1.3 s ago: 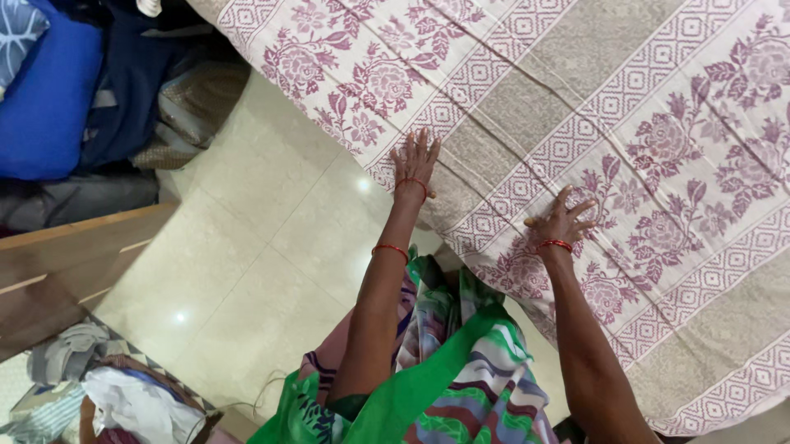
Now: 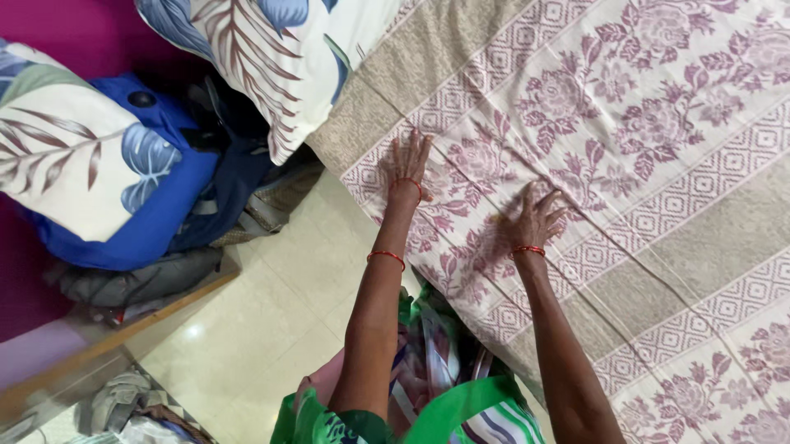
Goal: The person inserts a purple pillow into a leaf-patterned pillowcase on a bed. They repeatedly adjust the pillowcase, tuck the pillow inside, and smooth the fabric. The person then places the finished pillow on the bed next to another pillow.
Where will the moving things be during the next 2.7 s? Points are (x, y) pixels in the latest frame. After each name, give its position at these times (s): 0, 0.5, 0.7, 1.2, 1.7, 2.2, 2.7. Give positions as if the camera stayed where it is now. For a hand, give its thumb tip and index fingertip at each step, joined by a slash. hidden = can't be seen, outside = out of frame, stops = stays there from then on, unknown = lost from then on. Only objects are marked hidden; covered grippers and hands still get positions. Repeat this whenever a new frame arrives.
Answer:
pink and beige floral bedsheet: (630, 216) (630, 207) (641, 207) (664, 192) (705, 207) (712, 270) (646, 239)
left hand: (429, 200)/(426, 136) (416, 187)/(408, 126) (419, 187)/(405, 133) (431, 226)/(442, 193) (488, 318)/(491, 298) (496, 324)/(487, 305) (489, 299)/(484, 288)
right hand: (503, 221)/(532, 184) (509, 220)/(542, 183) (516, 214)/(543, 181) (517, 216)/(546, 175) (519, 316)/(526, 283) (521, 348)/(523, 328) (480, 311)/(479, 299)

